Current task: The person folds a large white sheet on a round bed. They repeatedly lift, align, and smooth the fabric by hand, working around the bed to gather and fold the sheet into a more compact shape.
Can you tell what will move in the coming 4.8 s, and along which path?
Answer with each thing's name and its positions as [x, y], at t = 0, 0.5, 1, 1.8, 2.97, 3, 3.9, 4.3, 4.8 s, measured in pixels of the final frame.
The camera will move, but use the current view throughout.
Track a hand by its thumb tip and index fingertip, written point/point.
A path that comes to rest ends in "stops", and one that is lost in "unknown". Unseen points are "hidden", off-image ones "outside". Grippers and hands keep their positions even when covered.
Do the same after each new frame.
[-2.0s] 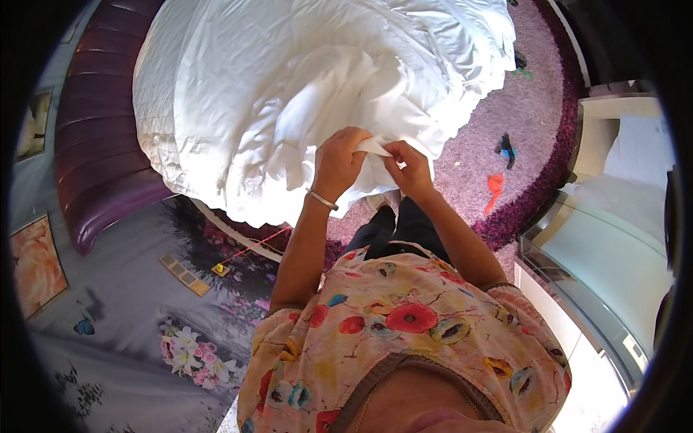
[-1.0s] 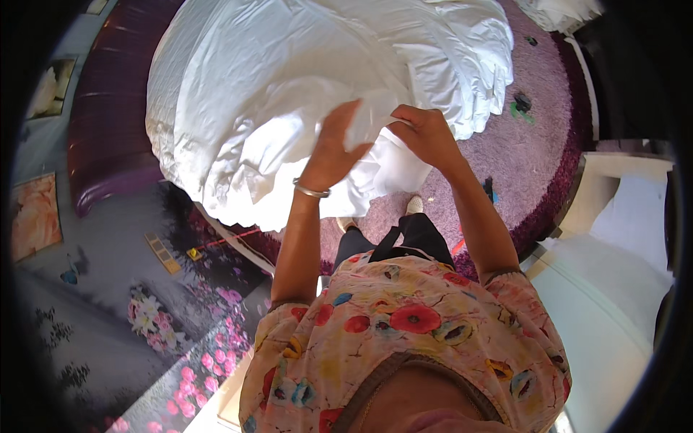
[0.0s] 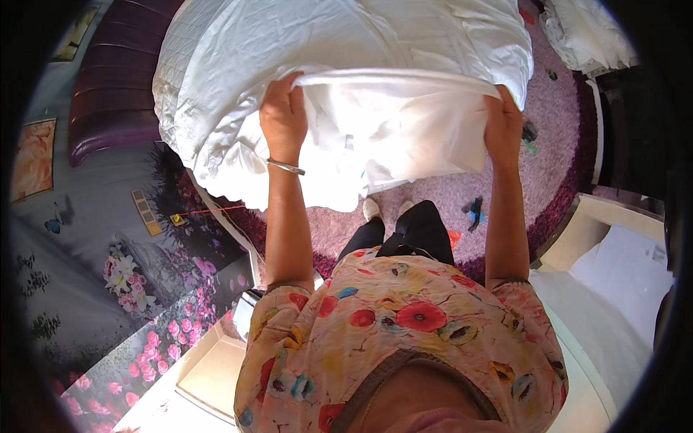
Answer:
large white sheet: [346, 135] [413, 98] [402, 94] [429, 69] [436, 86] [439, 84] [471, 28] [485, 36] [492, 18]
left hand: [297, 89]/[300, 75] [328, 36]/[329, 16] [466, 61]/[477, 49] [508, 65]/[508, 56] [462, 45]/[468, 53] [465, 43]/[472, 52] [497, 18]/[494, 24] [477, 4]/[473, 19] outside
right hand: [482, 96]/[474, 91] [505, 78]/[505, 85] [506, 96]/[507, 99] [424, 18]/[420, 20] [458, 29]/[451, 29] [448, 29]/[441, 31] outside [509, 14]/[508, 13] [518, 0]/outside

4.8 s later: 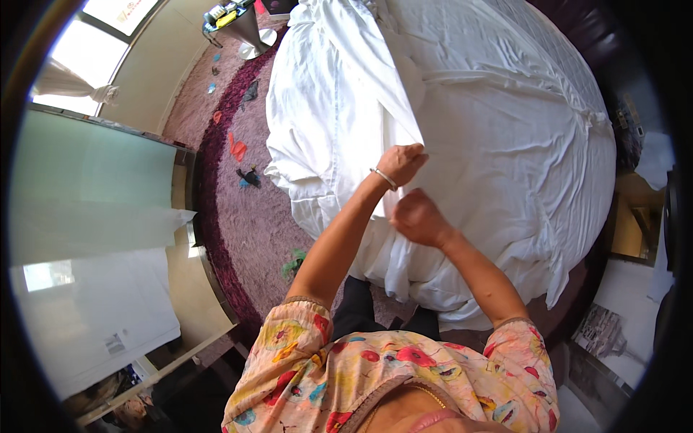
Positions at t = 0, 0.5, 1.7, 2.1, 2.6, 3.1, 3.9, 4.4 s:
large white sheet: [346, 119] [418, 180] [406, 159] [490, 182] [563, 237] [569, 260] [610, 238] [604, 224]
left hand: [425, 156]/[414, 160] [507, 291]/[496, 286] [446, 220]/[437, 211] [521, 223]/[510, 231] [583, 294]/[577, 299] [575, 303]/[578, 298] [619, 270]/[621, 267] [606, 255]/[611, 246]
right hand: [399, 217]/[404, 217] [482, 191]/[473, 185] [451, 282]/[452, 282] [516, 261]/[512, 264] [566, 216]/[566, 207] [578, 284]/[579, 285] [607, 214]/[613, 200] [607, 242]/[607, 242]

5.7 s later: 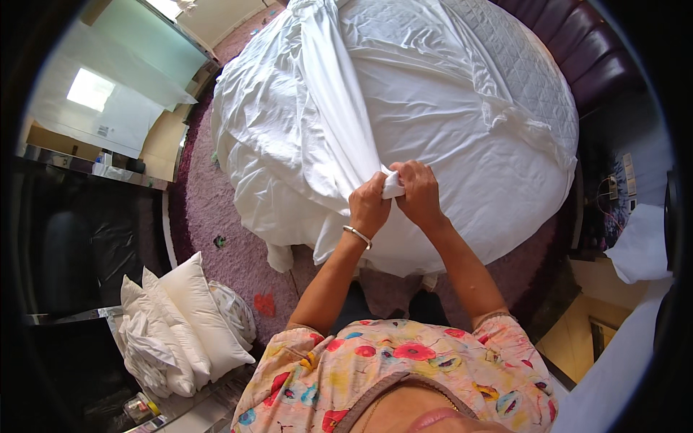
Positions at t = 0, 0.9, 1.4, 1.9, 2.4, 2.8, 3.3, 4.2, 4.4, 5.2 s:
large white sheet: [336, 108] [403, 125] [445, 122] [529, 127] [512, 117] [507, 106] [562, 127] [580, 117] [581, 120] [618, 111]
left hand: [386, 187]/[385, 183] [465, 217]/[460, 213] [506, 223]/[506, 214] [569, 219]/[576, 204] [542, 205]/[548, 194] [507, 180]/[510, 168] [588, 226]/[585, 221] [604, 190]/[604, 185] [613, 196]/[613, 190] [644, 171]/[643, 164]
right hand: [398, 179]/[396, 168] [474, 206]/[477, 189] [526, 218]/[534, 216] [586, 204]/[587, 190] [572, 210]/[576, 206] [575, 208]/[579, 202] [602, 154]/[604, 148] [598, 175]/[601, 152] [590, 166]/[591, 144] [638, 140]/[640, 138]

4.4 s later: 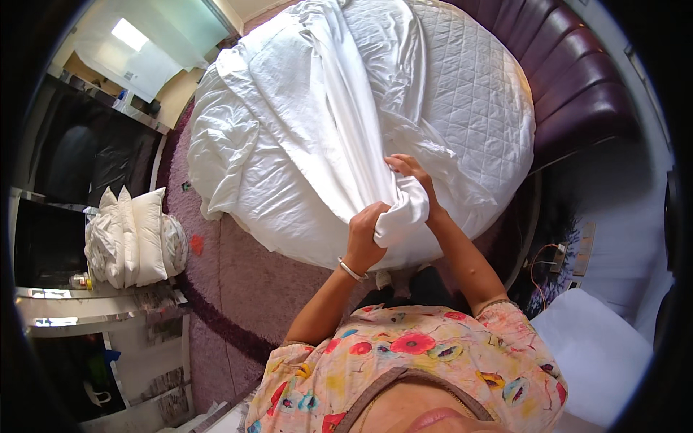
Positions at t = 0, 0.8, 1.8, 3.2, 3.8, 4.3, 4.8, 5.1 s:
large white sheet: [330, 119] [464, 111] [418, 118] [403, 109] [394, 109] [384, 106] [379, 108] [388, 111]
left hand: [396, 226]/[392, 216] [543, 223]/[540, 211] [511, 221]/[507, 211] [412, 169]/[417, 176] [417, 187]/[424, 204] [448, 209]/[446, 207] [354, 154]/[374, 146] [335, 142]/[349, 139]
right hand: [392, 183]/[391, 154] [547, 173]/[553, 172] [472, 214]/[474, 210] [440, 186]/[440, 189] [472, 220]/[474, 221] [423, 186]/[419, 181] [409, 188]/[413, 190] [421, 219]/[427, 218]

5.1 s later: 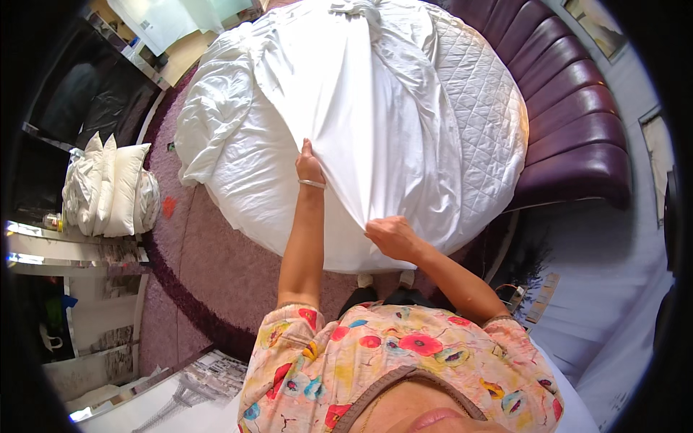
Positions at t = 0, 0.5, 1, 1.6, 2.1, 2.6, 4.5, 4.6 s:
large white sheet: [363, 119] [351, 121] [368, 112] [366, 113] [291, 133] [294, 136] [299, 148] [298, 150]
left hand: [305, 138]/[320, 138] [352, 182]/[362, 200] [360, 162]/[365, 169] [307, 134]/[319, 135] [265, 224]/[271, 241] [272, 187]/[284, 188] [233, 231]/[232, 234] [233, 245]/[231, 248]
right hand: [370, 233]/[376, 234] [367, 211]/[359, 183] [382, 185]/[378, 181] [384, 213]/[381, 213] [310, 256]/[307, 234] [277, 224]/[277, 224] [299, 260]/[298, 260] [301, 266]/[300, 265]

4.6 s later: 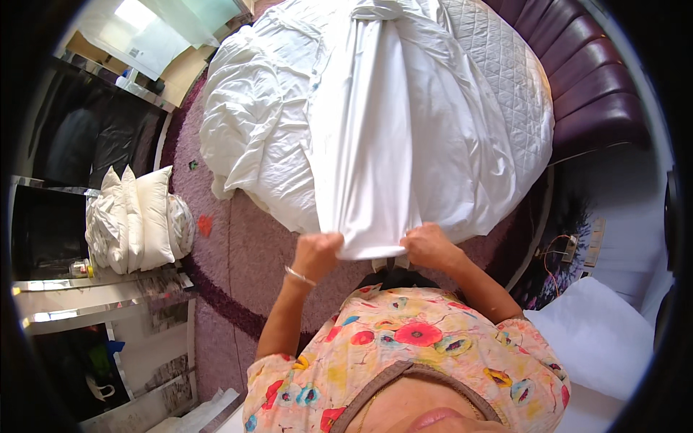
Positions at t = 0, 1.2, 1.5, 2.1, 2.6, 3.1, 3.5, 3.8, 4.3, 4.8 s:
large white sheet: [390, 128] [326, 130] [294, 133] [319, 137] [285, 160] [309, 152] [316, 153] [296, 145] [211, 173] [236, 163]
left hand: [334, 239]/[333, 242] [271, 193]/[269, 190] [270, 228]/[269, 221] [275, 176]/[276, 169] [189, 211]/[183, 205] [269, 244]/[271, 239] [277, 225]/[279, 218] [244, 203]/[245, 197] [190, 240]/[186, 234] [209, 238]/[213, 232]
right hand: [410, 246]/[408, 245] [346, 228]/[343, 220] [275, 240]/[263, 206] [305, 230]/[304, 229] [313, 242]/[314, 243] [289, 262]/[280, 238] [287, 249]/[287, 246] [285, 244]/[286, 242] [197, 251]/[192, 234] [222, 254]/[222, 250]

